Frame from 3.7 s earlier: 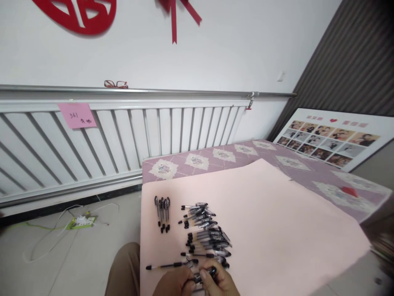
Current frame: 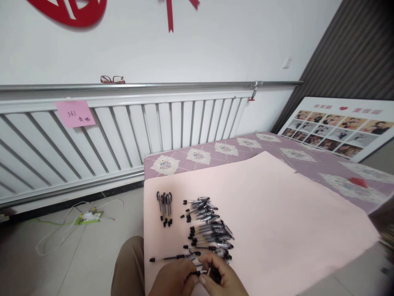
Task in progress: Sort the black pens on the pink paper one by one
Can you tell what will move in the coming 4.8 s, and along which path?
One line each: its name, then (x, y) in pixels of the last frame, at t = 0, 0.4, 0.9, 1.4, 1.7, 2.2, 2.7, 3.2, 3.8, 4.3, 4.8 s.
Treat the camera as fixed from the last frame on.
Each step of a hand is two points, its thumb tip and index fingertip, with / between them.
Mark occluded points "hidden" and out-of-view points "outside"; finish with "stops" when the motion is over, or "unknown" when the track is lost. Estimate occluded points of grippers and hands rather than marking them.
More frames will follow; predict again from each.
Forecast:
black gel pen: (194, 274) (193, 271) (191, 270) (188, 271) (186, 269) (185, 259) hidden hidden (174, 236) (170, 237) (170, 237)
clear pen cap with black clip: (215, 275) (214, 273) (215, 270) (210, 273) (210, 275) (206, 274) (219, 274) (221, 269) (196, 234) hidden hidden
left hand: (191, 278)/(195, 278) (190, 275)/(194, 277) (187, 273)/(192, 275) (189, 275)/(195, 275) (189, 271)/(192, 274) (190, 260)/(194, 265) (185, 228)/(183, 231) (184, 230)/(184, 232) (165, 237)/(169, 235) (159, 239)/(164, 237) (158, 208)/(157, 200)
right hand: (202, 272)/(201, 271) (201, 270)/(200, 269) (202, 266)/(202, 270) (198, 270)/(193, 267) (197, 267)/(190, 265) (197, 264)/(190, 249) (207, 264)/(200, 255) (208, 261)/(205, 250) (196, 237)/(192, 228) (180, 225)/(176, 225) (178, 226)/(173, 226)

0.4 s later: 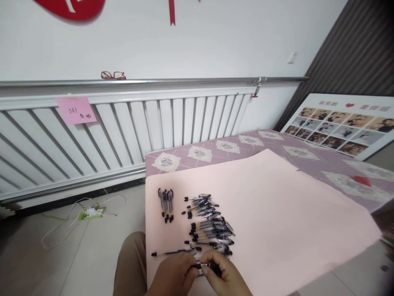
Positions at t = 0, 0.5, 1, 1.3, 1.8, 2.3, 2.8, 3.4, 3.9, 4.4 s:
black gel pen: (194, 266) (192, 264) (189, 266) (187, 264) (186, 254) hidden hidden (176, 232) (172, 233) (172, 233)
clear pen cap with black clip: (215, 268) (217, 265) (211, 268) (211, 269) (208, 268) (220, 268) (222, 264) (198, 230) hidden hidden
left hand: (192, 269)/(195, 271) (189, 267)/(193, 269) (191, 269)/(196, 269) (190, 265)/(194, 269) (191, 255)/(196, 260) (186, 224)/(185, 227) (186, 226)/(185, 228) (167, 232)/(170, 231) (161, 234)/(165, 233) (160, 205)/(158, 196)
right hand: (203, 265)/(201, 264) (204, 261)/(204, 264) (200, 264)/(195, 262) (198, 262)/(191, 259) (199, 259)/(192, 244) (208, 259)/(202, 251) (209, 256)/(206, 245) (197, 233)/(193, 224) (181, 222)/(178, 221) (180, 222)/(175, 222)

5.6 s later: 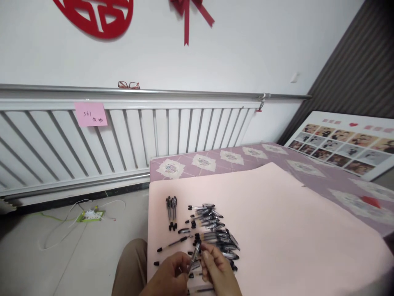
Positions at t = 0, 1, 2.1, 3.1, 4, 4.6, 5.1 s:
black gel pen: (192, 261) (198, 268) (184, 250) (167, 230) (180, 243) stops
left hand: (186, 277)/(190, 269) (197, 276)/(201, 274) (189, 247)/(187, 246) (167, 223)/(165, 222) (192, 250)/(189, 247) stops
right hand: (203, 250)/(200, 251) (207, 252)/(202, 255) (190, 262)/(183, 252) (195, 261)/(189, 265) (200, 255)/(193, 271) (199, 255)/(196, 268) (198, 256)/(197, 269)

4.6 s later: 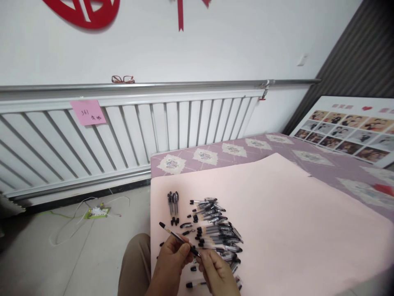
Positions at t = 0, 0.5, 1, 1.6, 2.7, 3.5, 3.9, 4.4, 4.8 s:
black gel pen: (179, 238) (179, 239) (178, 239) (177, 238) (182, 262) (199, 274) (198, 270) stops
clear pen cap with black clip: hidden hidden (212, 264) (209, 263) (204, 263) (217, 275) (218, 269) stops
left hand: (190, 243)/(187, 241) (191, 244)/(188, 242) (191, 244)/(188, 242) (190, 242)/(185, 240) (183, 274)/(184, 252) (203, 272)/(201, 275) (203, 270)/(202, 269) (204, 271)/(203, 267) (200, 271)/(199, 273)
right hand: (200, 250)/(198, 263) (199, 252)/(198, 264) (198, 253)/(199, 260) (196, 254)/(197, 258) (205, 260)/(204, 263) (205, 272)/(197, 268) (206, 263)/(203, 265) (206, 259)/(202, 262) (203, 261)/(201, 264)

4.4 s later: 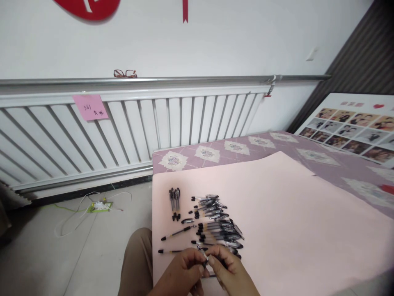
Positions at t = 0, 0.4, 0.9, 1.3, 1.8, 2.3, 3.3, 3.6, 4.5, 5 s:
black gel pen: (199, 265) (197, 264) (184, 269) (182, 276) (177, 240) (180, 233) (183, 230) (184, 230) (179, 231) (177, 230)
clear pen cap with black clip: (221, 262) (219, 262) (217, 268) (209, 277) hidden hidden hidden hidden (196, 227) (191, 230)
left hand: (205, 266)/(205, 262) (202, 266)/(200, 267) (191, 267)/(189, 269) (187, 274)/(185, 276) (176, 240)/(178, 241) (176, 239)/(181, 239) (179, 237)/(183, 237) (182, 236)/(185, 236) (175, 239)/(178, 241) (176, 239)/(179, 240)
right hand: (208, 254)/(204, 257) (205, 256)/(203, 258) (203, 261)/(203, 262) (195, 271)/(196, 271) (194, 239)/(190, 240) (190, 234)/(187, 235) (197, 225)/(190, 220) (196, 225)/(192, 224) (193, 227)/(191, 227) (193, 234)/(187, 234)

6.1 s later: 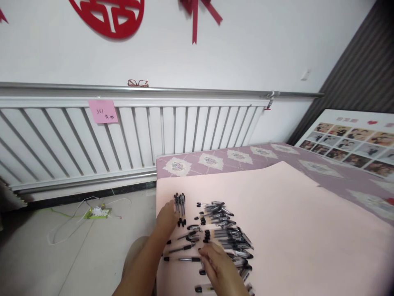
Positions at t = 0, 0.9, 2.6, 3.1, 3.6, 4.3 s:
black gel pen: (177, 210) (190, 226) outside outside outside (204, 270)
clear pen cap with black clip: hidden (193, 214) (253, 286) (294, 287) (265, 288) (252, 284)
left hand: (175, 212)/(174, 203) (188, 232)/(190, 225) unknown
right hand: (204, 256)/(199, 260) (223, 269)/(217, 262) (255, 272)/outside (295, 258)/(288, 275) (248, 275)/(245, 283) (237, 271)/(230, 274)

